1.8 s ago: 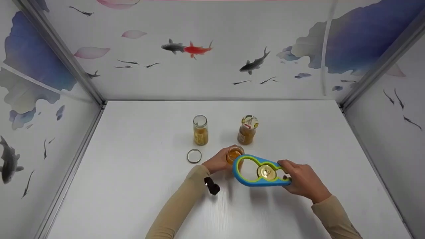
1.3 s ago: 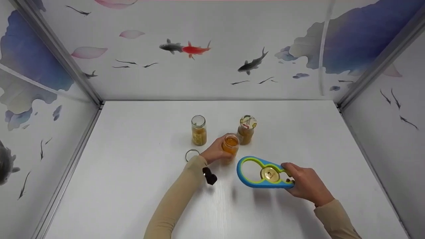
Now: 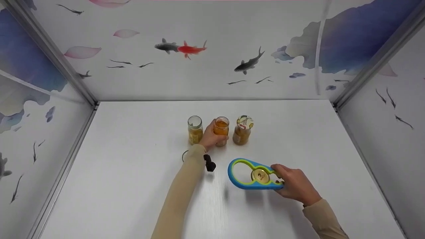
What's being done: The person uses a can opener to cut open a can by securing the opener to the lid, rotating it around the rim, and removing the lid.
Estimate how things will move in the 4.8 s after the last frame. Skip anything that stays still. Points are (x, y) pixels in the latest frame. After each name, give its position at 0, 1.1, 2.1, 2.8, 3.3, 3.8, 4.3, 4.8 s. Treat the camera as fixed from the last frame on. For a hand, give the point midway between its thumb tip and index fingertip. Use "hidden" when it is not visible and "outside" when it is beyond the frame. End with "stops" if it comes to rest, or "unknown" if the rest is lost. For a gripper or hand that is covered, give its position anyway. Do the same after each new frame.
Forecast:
blue and green jar opener: (256, 175) (256, 178) (253, 177) (250, 175) (246, 176) (243, 177) (241, 178) (240, 179)
gold metal lid: (260, 176) (260, 179) (257, 178) (255, 177) (251, 177) (248, 177) (245, 178) (244, 179)
left hand: (228, 129) (224, 130) (221, 149) (238, 164) (248, 173) unknown
right hand: (273, 179) (271, 182) (269, 181) (267, 179) (263, 180) (260, 179) (258, 179) (256, 180)

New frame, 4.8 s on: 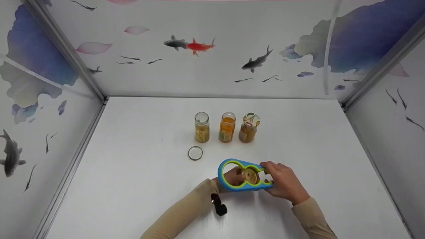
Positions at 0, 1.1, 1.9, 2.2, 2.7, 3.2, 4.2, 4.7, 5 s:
blue and green jar opener: (246, 176) (261, 174) (274, 174) (279, 174) (278, 174) (277, 176) (275, 178) stops
gold metal lid: (249, 175) (246, 174) (242, 173) (236, 166) (229, 159) (228, 156) stops
left hand: (256, 173) (252, 173) (246, 169) (243, 163) (239, 160) (236, 158) (233, 152) stops
right hand: (262, 177) (276, 180) (289, 180) (294, 181) (291, 182) (291, 183) (289, 187) stops

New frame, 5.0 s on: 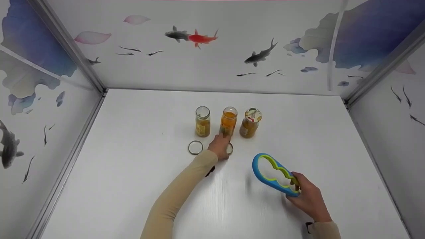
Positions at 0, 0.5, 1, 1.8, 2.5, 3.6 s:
glass jar of brownish fruit: (250, 125) (250, 125) (250, 125) (250, 125) (252, 123) (263, 137)
white patterned lid: (253, 115) (253, 115) (253, 115) (253, 115) (253, 115) (267, 130)
left hand: (233, 148) (232, 148) (236, 148) (247, 137) (255, 124) (273, 134)

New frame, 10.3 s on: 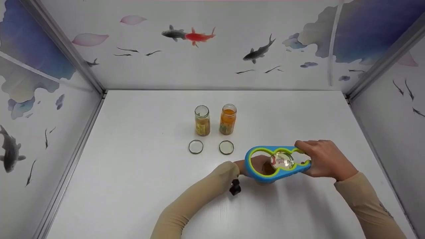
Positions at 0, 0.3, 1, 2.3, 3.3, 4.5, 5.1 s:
blue and green jar opener: (277, 163) (283, 162) (285, 169) (286, 172) (285, 166) (251, 151) (248, 153)
glass jar of brownish fruit: hidden hidden (256, 133) (253, 123) stops
white patterned lid: (282, 161) (289, 162) (289, 169) (290, 172) (289, 167) (256, 151) (253, 152)
right hand: (298, 161) (303, 163) (302, 173) (301, 177) (302, 172) (269, 150) (265, 149)

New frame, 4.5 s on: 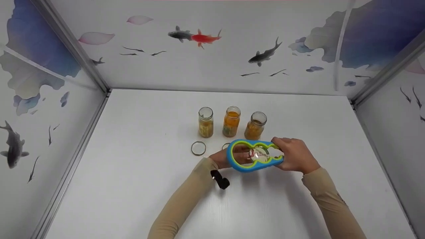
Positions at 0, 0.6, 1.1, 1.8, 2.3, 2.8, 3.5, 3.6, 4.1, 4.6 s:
blue and green jar opener: (254, 155) (251, 157) (252, 158) (253, 161) (256, 161) (261, 160) (269, 160) (270, 160) (277, 161) (280, 162)
white patterned lid: (260, 155) (256, 155) (257, 156) (257, 159) (258, 161) (255, 161) (253, 160) (253, 160) (254, 157) (252, 155)
left hand: (257, 151) (256, 152) (257, 154) (260, 158) (261, 159) (262, 160) (259, 161) (259, 160) (259, 158) (260, 156)
right hand: (273, 154) (269, 153) (268, 154) (269, 156) (272, 157) (277, 157) (287, 160) (288, 160) (294, 163) (296, 166)

